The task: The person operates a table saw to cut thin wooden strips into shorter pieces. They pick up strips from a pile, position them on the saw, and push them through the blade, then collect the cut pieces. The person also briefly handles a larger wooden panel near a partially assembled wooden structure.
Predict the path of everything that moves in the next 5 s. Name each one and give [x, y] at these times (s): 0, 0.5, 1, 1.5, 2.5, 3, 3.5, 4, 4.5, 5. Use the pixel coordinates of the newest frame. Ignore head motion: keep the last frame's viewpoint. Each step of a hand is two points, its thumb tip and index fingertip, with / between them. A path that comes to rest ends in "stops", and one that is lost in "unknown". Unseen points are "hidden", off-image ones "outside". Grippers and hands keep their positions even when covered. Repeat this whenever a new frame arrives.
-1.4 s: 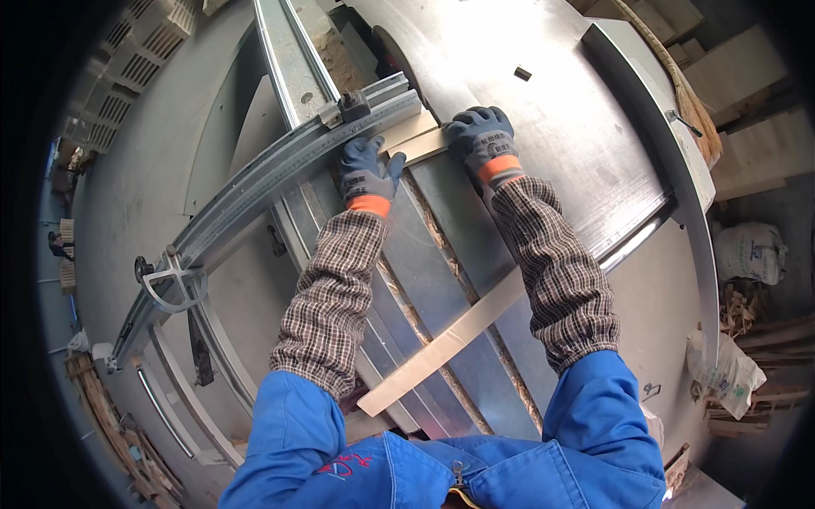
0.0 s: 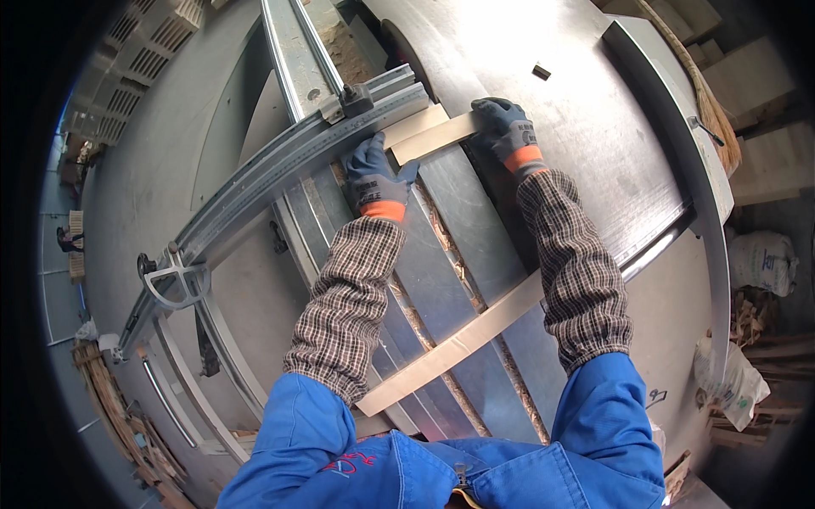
short wooden template block: [415, 125] [419, 123] [417, 121] [413, 123] [412, 123] [426, 118] stops
left hand: [413, 164]/[379, 135] [413, 164]/[383, 133] [413, 163]/[390, 133] [410, 164]/[386, 136] [409, 164]/[386, 135] [427, 159]/[414, 120] stops
right hand: [481, 133]/[476, 106] [478, 135]/[473, 108] [477, 135]/[469, 106] [472, 140]/[455, 115] [472, 138]/[452, 114] [468, 140]/[453, 115] [466, 138]/[451, 114] [467, 137]/[449, 114] [472, 133]/[458, 104] [473, 133]/[461, 107]

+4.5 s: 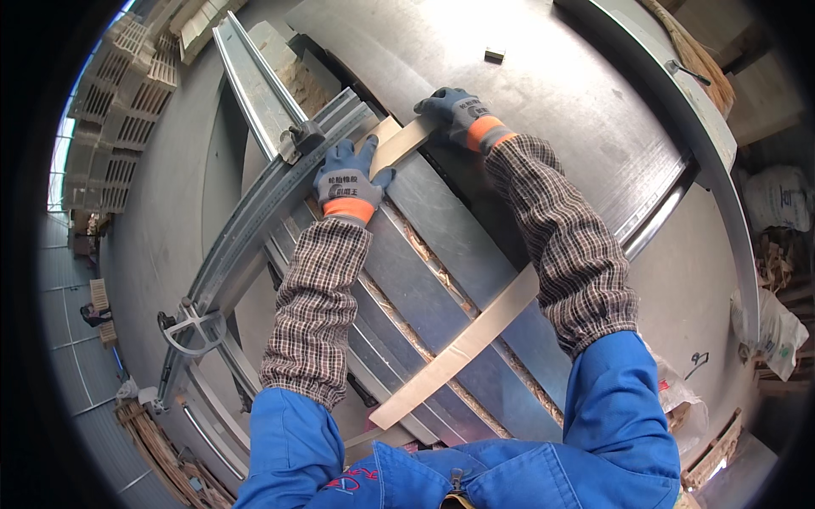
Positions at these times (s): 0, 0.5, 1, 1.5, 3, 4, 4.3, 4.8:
left hand: [387, 173]/[368, 140] [389, 171]/[371, 139] [390, 168]/[372, 137] [392, 168]/[375, 138] [393, 170]/[375, 139] [364, 163]/[364, 144] [384, 180]/[365, 153] [387, 175]/[371, 153]

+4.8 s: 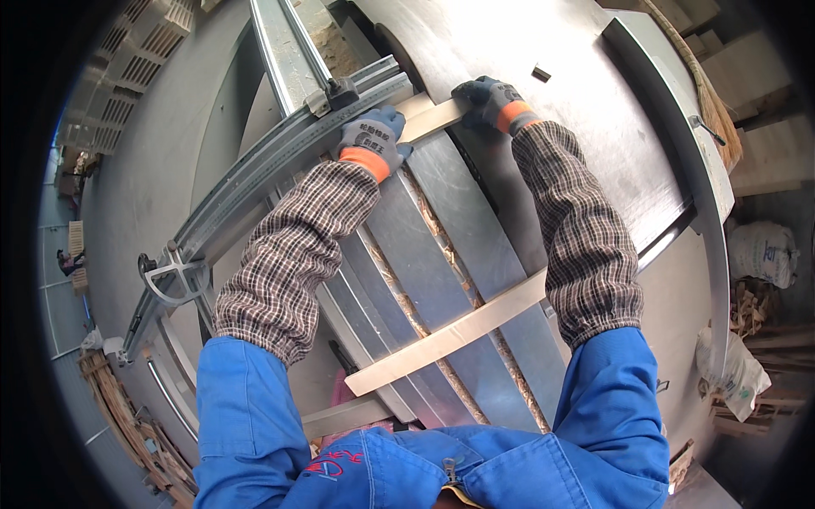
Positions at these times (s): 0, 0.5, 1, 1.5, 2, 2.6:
small wooden offcut: hidden hidden [466, 104] [496, 115] [492, 117] [507, 131]
right hand: [466, 121]/[455, 93] [471, 121]/[460, 93] [472, 120]/[461, 92] [499, 130]/[498, 102] [497, 133]/[496, 105] [512, 147]/[518, 122]

